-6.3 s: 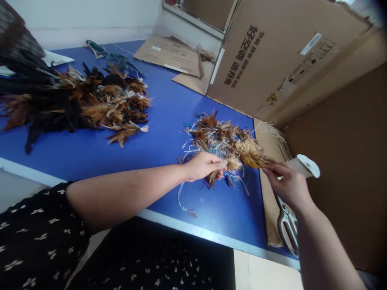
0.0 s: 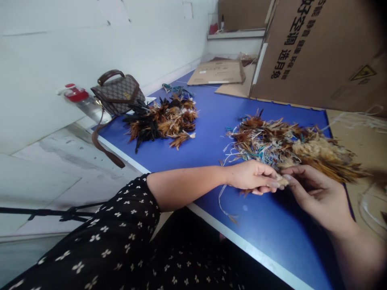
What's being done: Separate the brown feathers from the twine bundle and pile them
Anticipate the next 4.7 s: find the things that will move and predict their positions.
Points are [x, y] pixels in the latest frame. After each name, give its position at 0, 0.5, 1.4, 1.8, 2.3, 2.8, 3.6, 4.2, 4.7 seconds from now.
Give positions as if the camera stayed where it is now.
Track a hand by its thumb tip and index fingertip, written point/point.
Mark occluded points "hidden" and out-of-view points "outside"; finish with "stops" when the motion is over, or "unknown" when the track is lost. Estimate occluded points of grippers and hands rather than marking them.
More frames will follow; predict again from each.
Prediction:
small bunch of brown feathers: [278, 182] [273, 169] [277, 169] [285, 179] [272, 167] [283, 193] [275, 164] [275, 161] [274, 173]
white string: [282, 178] [277, 169] [280, 169] [281, 180] [278, 171] [283, 191] [274, 170] [271, 168] [276, 175]
left hand: [286, 190]/[276, 190] [279, 173]/[270, 176] [289, 174]/[276, 179] [292, 188]/[284, 190] [278, 170]/[271, 175] [279, 199]/[274, 202] [277, 167]/[270, 174] [284, 154]/[275, 163] [270, 179]/[268, 183]
right hand: [281, 176]/[282, 176] [278, 174]/[275, 174] [288, 169]/[282, 173] [280, 176]/[278, 176] [280, 178]/[281, 182] [281, 179]/[283, 190] [271, 174]/[271, 182] [270, 177]/[268, 183] [283, 179]/[278, 180]

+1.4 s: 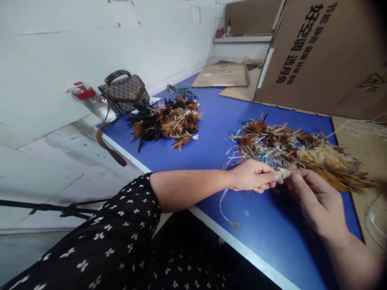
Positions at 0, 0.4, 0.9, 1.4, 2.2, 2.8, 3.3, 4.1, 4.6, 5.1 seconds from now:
small bunch of brown feathers: [281, 175] [289, 185] [275, 172] [287, 200] [279, 169] [279, 167] [277, 178] [285, 184] [285, 192] [284, 194]
white string: [284, 175] [285, 186] [281, 176] [287, 198] [278, 176] [274, 173] [279, 181] [284, 183] [284, 190] [284, 187]
left hand: [294, 181]/[279, 185] [297, 195]/[288, 197] [282, 176]/[274, 180] [282, 206]/[277, 209] [281, 173]/[273, 179] [289, 160]/[279, 168] [273, 184]/[271, 189] [281, 185]/[281, 190] [276, 188]/[278, 196] [265, 185]/[274, 193]
right hand: [292, 175]/[286, 179] [284, 182]/[281, 181] [284, 185]/[285, 188] [285, 186]/[287, 196] [275, 180]/[274, 187] [273, 182]/[272, 189] [287, 186]/[281, 186] [283, 185]/[283, 193] [285, 184]/[283, 190] [284, 183]/[280, 186]

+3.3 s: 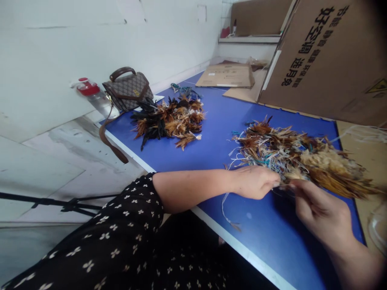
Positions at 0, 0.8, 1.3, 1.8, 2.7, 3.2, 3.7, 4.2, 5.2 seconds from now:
small bunch of brown feathers: [281, 182] [289, 188] [289, 196] [287, 198] [286, 200] [290, 189] [289, 187] [289, 182] [287, 180]
white string: [283, 184] [287, 187] [287, 194] [287, 191] [286, 196] [290, 188] [287, 186] [287, 181] [288, 179]
left hand: [276, 188]/[274, 192] [285, 189]/[284, 194] [279, 192]/[281, 200] [268, 188]/[277, 197] [270, 190]/[280, 197] [278, 187]/[283, 195] [280, 184]/[280, 192] [277, 183]/[280, 192] [291, 181]/[284, 187]
right hand: [291, 190]/[284, 190] [287, 189]/[287, 197] [288, 188]/[286, 194] [288, 187]/[284, 190] [287, 187]/[285, 192] [287, 186]/[287, 195] [285, 186]/[284, 193] [286, 189]/[285, 195] [289, 185]/[285, 181]

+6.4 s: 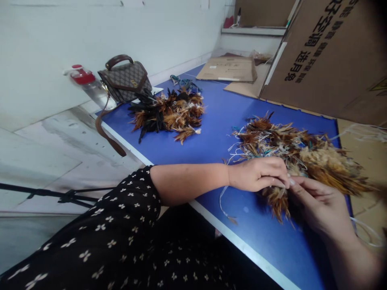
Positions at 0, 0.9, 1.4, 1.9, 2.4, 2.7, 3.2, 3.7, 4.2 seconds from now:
small bunch of brown feathers: [279, 199] [290, 194] [288, 196] [287, 197] [297, 204] [277, 205] [265, 216] [274, 209] [273, 207]
white string: [290, 183] [296, 175] [294, 177] [290, 179] [286, 181] [286, 185] [281, 195] [290, 179] [279, 182]
left hand: [286, 186]/[285, 192] [293, 175]/[291, 170] [288, 181]/[292, 180] [294, 182]/[289, 180] [299, 188]/[288, 181] [293, 193]/[283, 177] [293, 215]/[276, 198] [293, 198]/[278, 189] [291, 195]/[277, 187]
right hand: [285, 186]/[283, 181] [297, 174]/[292, 181] [292, 176]/[287, 183] [288, 177]/[285, 187] [287, 185]/[281, 188] [291, 181]/[290, 194] [284, 190]/[284, 194] [301, 189]/[302, 198] [285, 188]/[284, 182]

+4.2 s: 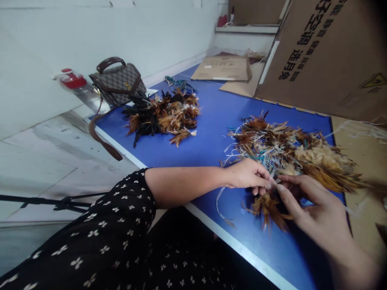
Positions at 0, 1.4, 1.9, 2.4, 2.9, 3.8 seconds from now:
small bunch of brown feathers: [269, 207] [271, 188] [273, 185] [265, 187] [282, 202] [258, 198]
left hand: [286, 195]/[273, 187] [274, 185]/[271, 184] [279, 180]/[275, 184] [273, 179]/[269, 178] [285, 192]/[273, 181] [267, 186]/[270, 187]
right hand: [280, 188]/[279, 182] [276, 185]/[278, 183] [276, 185]/[275, 181] [285, 181]/[287, 183] unknown

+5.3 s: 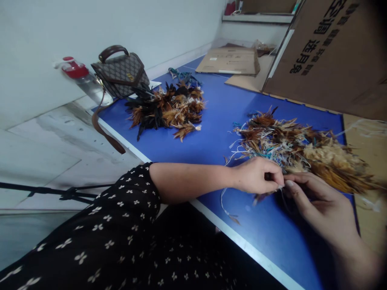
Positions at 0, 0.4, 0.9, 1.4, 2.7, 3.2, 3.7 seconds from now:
small bunch of brown feathers: [267, 193] [279, 187] [277, 190] [271, 193] [275, 170] [274, 163] [273, 160]
white string: [282, 192] [280, 192] [281, 198] [288, 195] [321, 196] [321, 195] [315, 187]
metal scissors: hidden hidden hidden hidden outside outside [306, 246]
left hand: [279, 190]/[277, 189] [284, 181]/[285, 188] [282, 186]/[286, 193] [282, 184]/[280, 193] [284, 174]/[282, 167] [283, 165]/[278, 165] [288, 161]/[279, 158]
right hand: [285, 183]/[283, 181] [286, 183]/[287, 175] [290, 190]/[289, 187] [294, 184]/[297, 184] unknown

